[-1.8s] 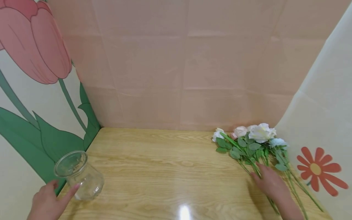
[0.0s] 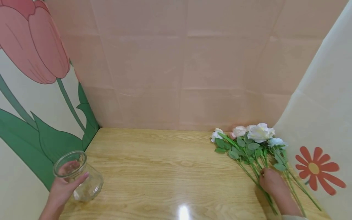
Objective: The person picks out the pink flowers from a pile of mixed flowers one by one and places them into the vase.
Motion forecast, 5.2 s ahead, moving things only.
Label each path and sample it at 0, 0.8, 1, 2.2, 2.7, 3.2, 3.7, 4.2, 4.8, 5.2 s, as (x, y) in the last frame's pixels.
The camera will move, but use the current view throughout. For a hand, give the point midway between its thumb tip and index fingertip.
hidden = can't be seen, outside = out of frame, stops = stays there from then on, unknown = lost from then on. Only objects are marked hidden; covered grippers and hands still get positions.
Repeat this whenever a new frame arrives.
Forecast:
clear glass vase: (80, 177) (82, 177) (84, 177) (89, 176) (90, 176) (91, 176) (91, 176) (91, 176) (93, 176) (95, 176)
pale cream tulip: (239, 147) (239, 146) (238, 145) (225, 147) (219, 152) (215, 152) stops
left hand: (93, 168) (95, 168) (97, 168) (102, 168) (103, 168) (104, 167) (104, 167) (104, 167) (106, 168) (108, 169)
right hand: (270, 174) (272, 169) (271, 168) (255, 171) (245, 173) (237, 179) (236, 176) (244, 171) (252, 166) (253, 167)

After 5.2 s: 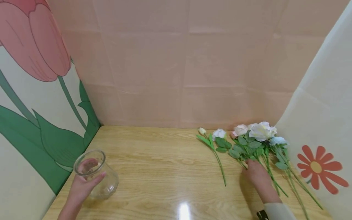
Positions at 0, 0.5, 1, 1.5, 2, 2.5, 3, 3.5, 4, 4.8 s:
clear glass vase: (97, 174) (101, 176) (104, 175) (108, 176) (113, 177) (121, 177) (127, 177) (134, 177) (142, 177) (147, 178)
short-stemmed white rose: (232, 150) (232, 150) (232, 151) (234, 148) (229, 145) (220, 144) (213, 146) (210, 148) stops
left hand: (109, 167) (113, 168) (117, 168) (120, 169) (126, 170) (134, 169) (141, 170) (147, 170) (155, 172) (162, 172)
right hand: (254, 165) (254, 167) (255, 169) (255, 168) (248, 163) (236, 162) (227, 165) (222, 166) (220, 167) (225, 163)

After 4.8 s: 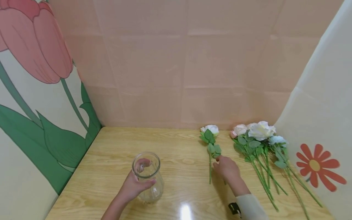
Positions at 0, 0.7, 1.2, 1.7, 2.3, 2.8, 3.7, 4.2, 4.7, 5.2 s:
clear glass vase: (149, 177) (155, 178) stops
long-stemmed white rose: (255, 147) (255, 147) (255, 147) (255, 147) (255, 146) (254, 145) (252, 140) (241, 140) (213, 146) (202, 152)
left hand: (162, 171) (169, 172) stops
right hand: (225, 162) (249, 162) (263, 163) (268, 167) (270, 168) (271, 167) (269, 162) (255, 157) (230, 161) (217, 166)

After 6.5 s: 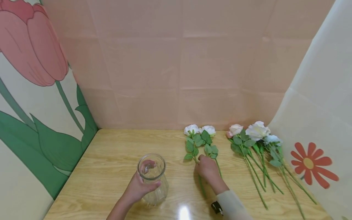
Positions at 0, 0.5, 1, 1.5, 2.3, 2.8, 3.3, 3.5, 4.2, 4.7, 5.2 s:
right hand: (208, 162) (214, 160) (233, 160) (246, 161) (259, 166) (260, 168) (260, 170) (259, 170) (259, 170) (256, 166) (251, 163)

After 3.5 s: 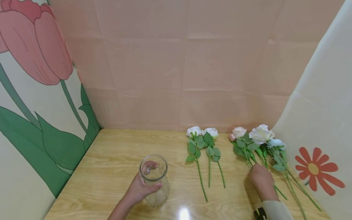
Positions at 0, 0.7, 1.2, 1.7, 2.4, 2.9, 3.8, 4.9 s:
light pink rose: (245, 154) (247, 154) (246, 151) (240, 152) (223, 154) (217, 154) (210, 157) (209, 159)
right hand: (262, 174) (262, 174) (259, 170) (254, 167) (240, 167) (233, 168) (224, 170) (226, 168)

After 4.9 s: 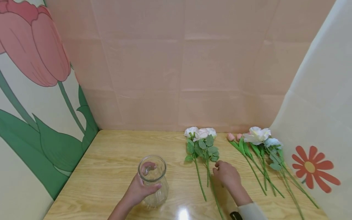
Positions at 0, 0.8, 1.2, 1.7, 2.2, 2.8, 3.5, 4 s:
right hand: (224, 167) (233, 166) (240, 166) (247, 165) (252, 164) (256, 167) (260, 167) (262, 168)

